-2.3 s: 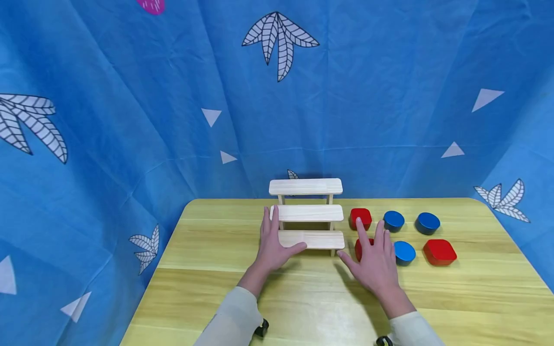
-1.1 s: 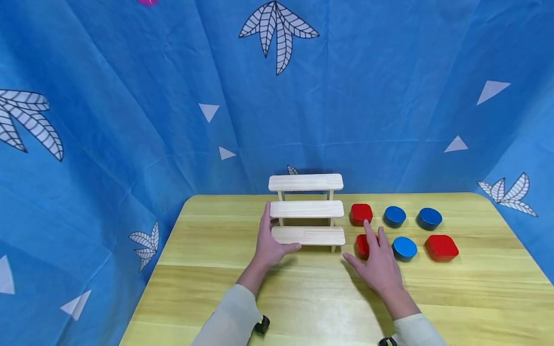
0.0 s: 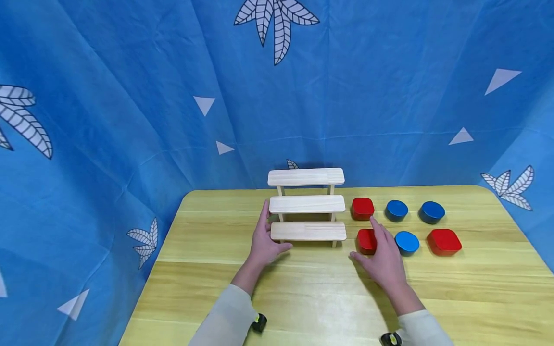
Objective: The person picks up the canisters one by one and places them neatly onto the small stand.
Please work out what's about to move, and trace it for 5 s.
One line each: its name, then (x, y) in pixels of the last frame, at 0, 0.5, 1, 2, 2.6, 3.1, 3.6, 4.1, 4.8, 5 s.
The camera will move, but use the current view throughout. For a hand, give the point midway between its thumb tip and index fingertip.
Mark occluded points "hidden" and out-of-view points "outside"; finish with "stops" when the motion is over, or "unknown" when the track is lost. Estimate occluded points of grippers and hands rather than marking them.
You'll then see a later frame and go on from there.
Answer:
red square canister: (367, 241) (367, 241) (367, 241) (367, 241) (367, 241) (365, 239) (365, 232) (365, 228) (363, 225) (362, 223)
right hand: (363, 234) (365, 235) (366, 234) (366, 237) (363, 237) (362, 235) (361, 229) (361, 226) stops

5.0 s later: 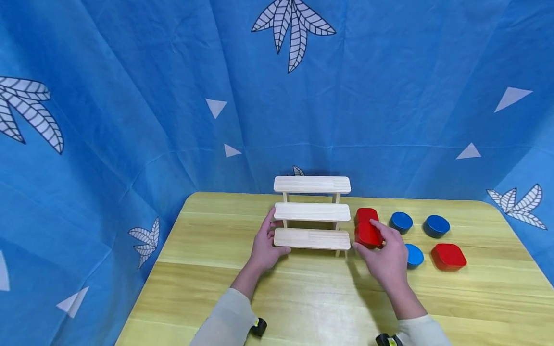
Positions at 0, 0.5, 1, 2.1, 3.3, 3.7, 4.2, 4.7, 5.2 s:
red square canister: (369, 233) (368, 229) (365, 225) (357, 220) (349, 213) (343, 212) (338, 208) (334, 206) (333, 202)
right hand: (364, 231) (364, 228) (361, 223) (354, 218) (345, 210) (338, 209) (333, 205) (330, 203) (328, 199)

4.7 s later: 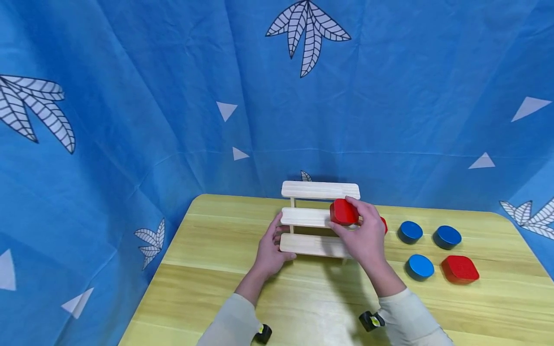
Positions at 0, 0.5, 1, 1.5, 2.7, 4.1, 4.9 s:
red square canister: (344, 212) (342, 208) (337, 205) (337, 202) (329, 193) (315, 190) (309, 187)
right hand: (339, 209) (337, 206) (332, 203) (332, 199) (325, 191) (311, 188) (306, 185)

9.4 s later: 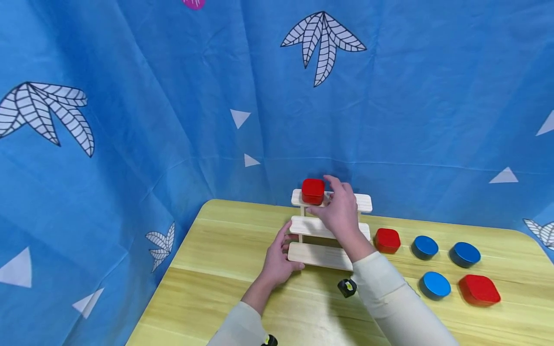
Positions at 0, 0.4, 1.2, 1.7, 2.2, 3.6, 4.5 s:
right hand: (318, 192) (320, 194) (327, 197) (332, 199) (336, 199) (345, 202) (355, 205)

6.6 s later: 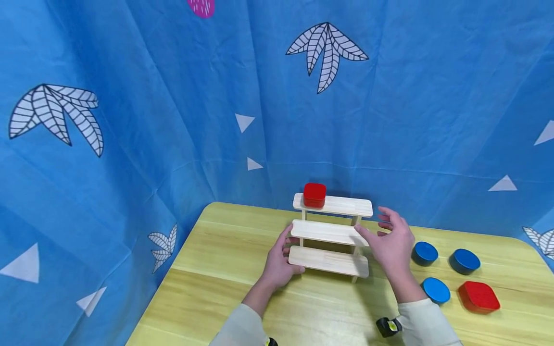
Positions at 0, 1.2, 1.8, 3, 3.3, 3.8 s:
right hand: (368, 216) (379, 222) (383, 226) (388, 235) (386, 236) (384, 240)

